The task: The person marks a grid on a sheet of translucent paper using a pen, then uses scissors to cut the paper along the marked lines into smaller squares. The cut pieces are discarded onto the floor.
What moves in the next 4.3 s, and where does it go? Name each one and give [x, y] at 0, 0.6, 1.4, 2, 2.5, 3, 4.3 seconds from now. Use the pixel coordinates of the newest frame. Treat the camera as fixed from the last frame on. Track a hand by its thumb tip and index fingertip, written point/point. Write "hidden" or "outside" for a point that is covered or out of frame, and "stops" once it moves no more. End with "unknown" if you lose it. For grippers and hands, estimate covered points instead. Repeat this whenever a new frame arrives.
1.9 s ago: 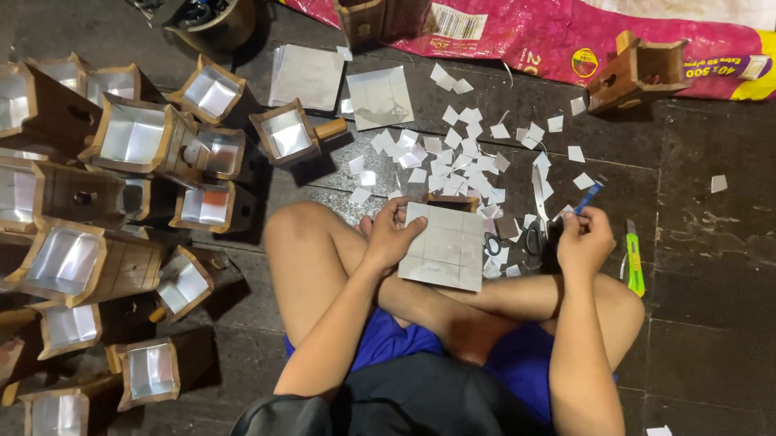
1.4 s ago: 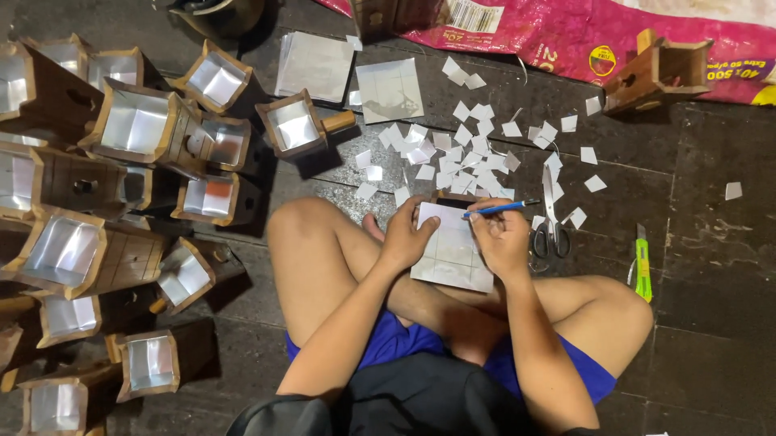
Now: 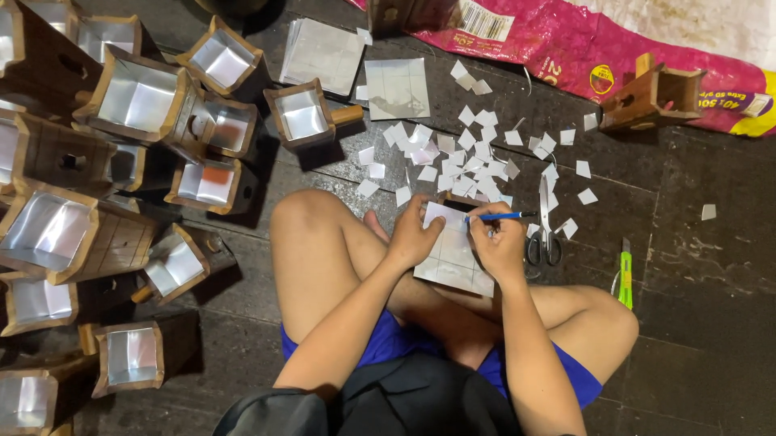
blue pen: [500, 217] [530, 238] stops
left hand: [443, 219]/[437, 201] [441, 221]/[434, 205] [434, 218]/[431, 212] stops
right hand: [472, 222]/[469, 218] [499, 226]/[508, 231] stops

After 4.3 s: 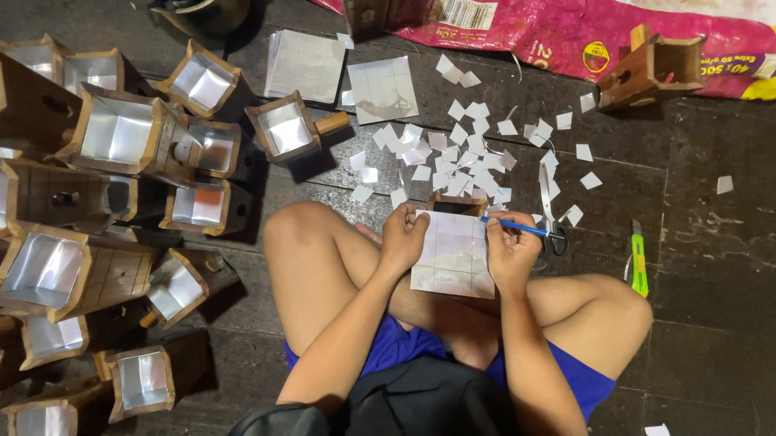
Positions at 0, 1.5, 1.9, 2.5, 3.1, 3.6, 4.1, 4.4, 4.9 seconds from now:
blue pen: [523, 228] [521, 227] [523, 225] [521, 222] [521, 220] [520, 222] [520, 220] [539, 227] [475, 225]
right hand: [492, 218]/[499, 219] [491, 220]/[499, 220] [493, 219]/[500, 219] [489, 218]/[494, 220] [491, 218]/[496, 219] [489, 220]/[496, 221] [489, 218]/[495, 218] [508, 209]/[517, 214] [443, 222]/[450, 222]

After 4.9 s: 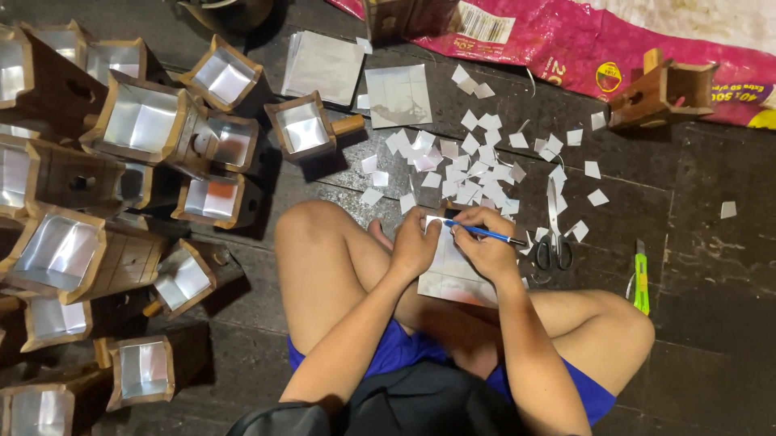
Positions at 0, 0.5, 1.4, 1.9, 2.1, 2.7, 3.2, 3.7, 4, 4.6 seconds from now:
square shiny sheet with grid lines: [456, 263] [454, 262] [454, 262] [454, 262] [460, 264] [474, 208] [467, 204] stops
blue pen: [485, 233] [484, 230] [483, 227] [485, 225] [532, 242] [534, 250] [526, 252] [529, 252] [529, 252] [550, 264]
right hand: [453, 228]/[460, 229] [452, 225]/[459, 227] [454, 223]/[461, 224] [456, 219]/[464, 221] [504, 220]/[508, 218] [497, 234]/[497, 237] [488, 242]/[494, 237] [491, 242]/[497, 237] [491, 242]/[496, 238] [536, 237]/[531, 231]

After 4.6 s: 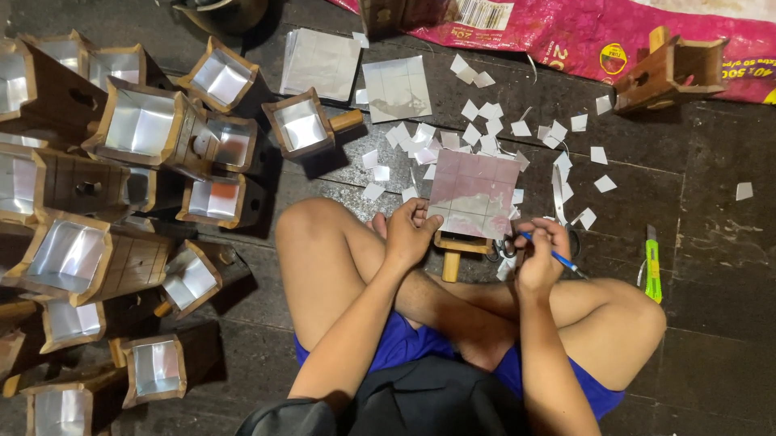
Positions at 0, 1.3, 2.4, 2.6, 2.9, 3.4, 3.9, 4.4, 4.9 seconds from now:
blue pen: [555, 256] [527, 269] [525, 268] stops
right hand: [540, 228]/[535, 222] [492, 246]/[501, 252] stops

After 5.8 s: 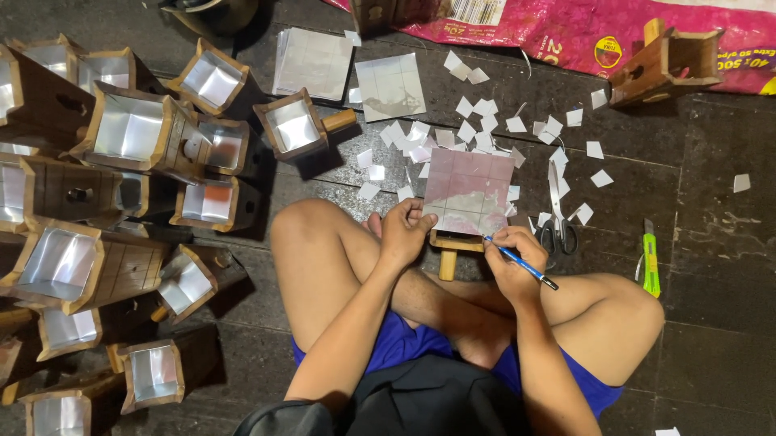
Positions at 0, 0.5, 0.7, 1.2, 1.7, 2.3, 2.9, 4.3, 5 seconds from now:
blue pen: [520, 262] [520, 261] [521, 260] [522, 258] [522, 259] [520, 257] [489, 247] [473, 242] [472, 241]
right hand: [487, 241]/[494, 247] [487, 241]/[493, 246] [487, 241]/[493, 246] [488, 240]/[494, 245] [487, 238]/[495, 244] [487, 237]/[494, 242] [454, 230]/[459, 232] [443, 231]/[447, 233] [442, 231]/[446, 232]

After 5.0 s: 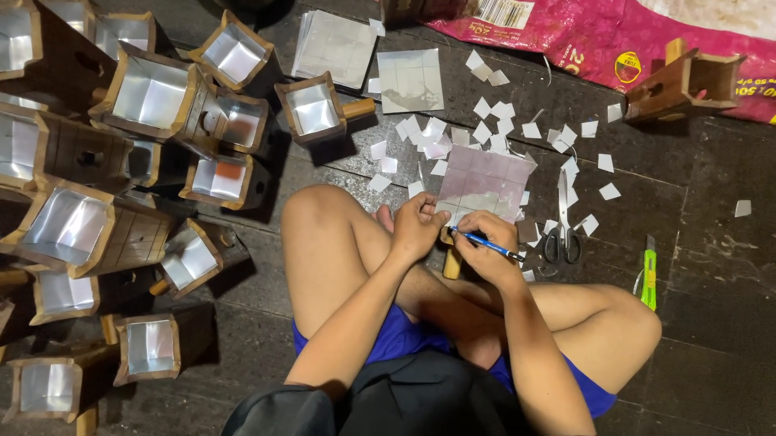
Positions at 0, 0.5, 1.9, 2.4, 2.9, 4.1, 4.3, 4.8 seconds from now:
square shiny sheet with grid lines: [483, 188] [482, 189] [506, 225] [496, 245] [476, 269] [474, 276] stops
blue pen: [486, 243] [489, 244] [610, 246] [578, 244] [551, 261] [560, 270] [551, 271] [550, 272]
wooden box with peg handle: [451, 243] [451, 243] [453, 235] [454, 237] [486, 225] stops
left hand: [447, 214]/[443, 206] [446, 215]/[442, 206] [472, 218]/[478, 200] [483, 198]/[472, 174] [462, 240]/[456, 212] [453, 241]/[450, 229] stops
right hand: [457, 231]/[461, 232] [458, 233]/[464, 233] [573, 225]/[575, 224] [535, 234]/[537, 228] [509, 260]/[512, 250] [517, 244]/[526, 242] [510, 252]/[514, 250] [508, 252]/[513, 256]

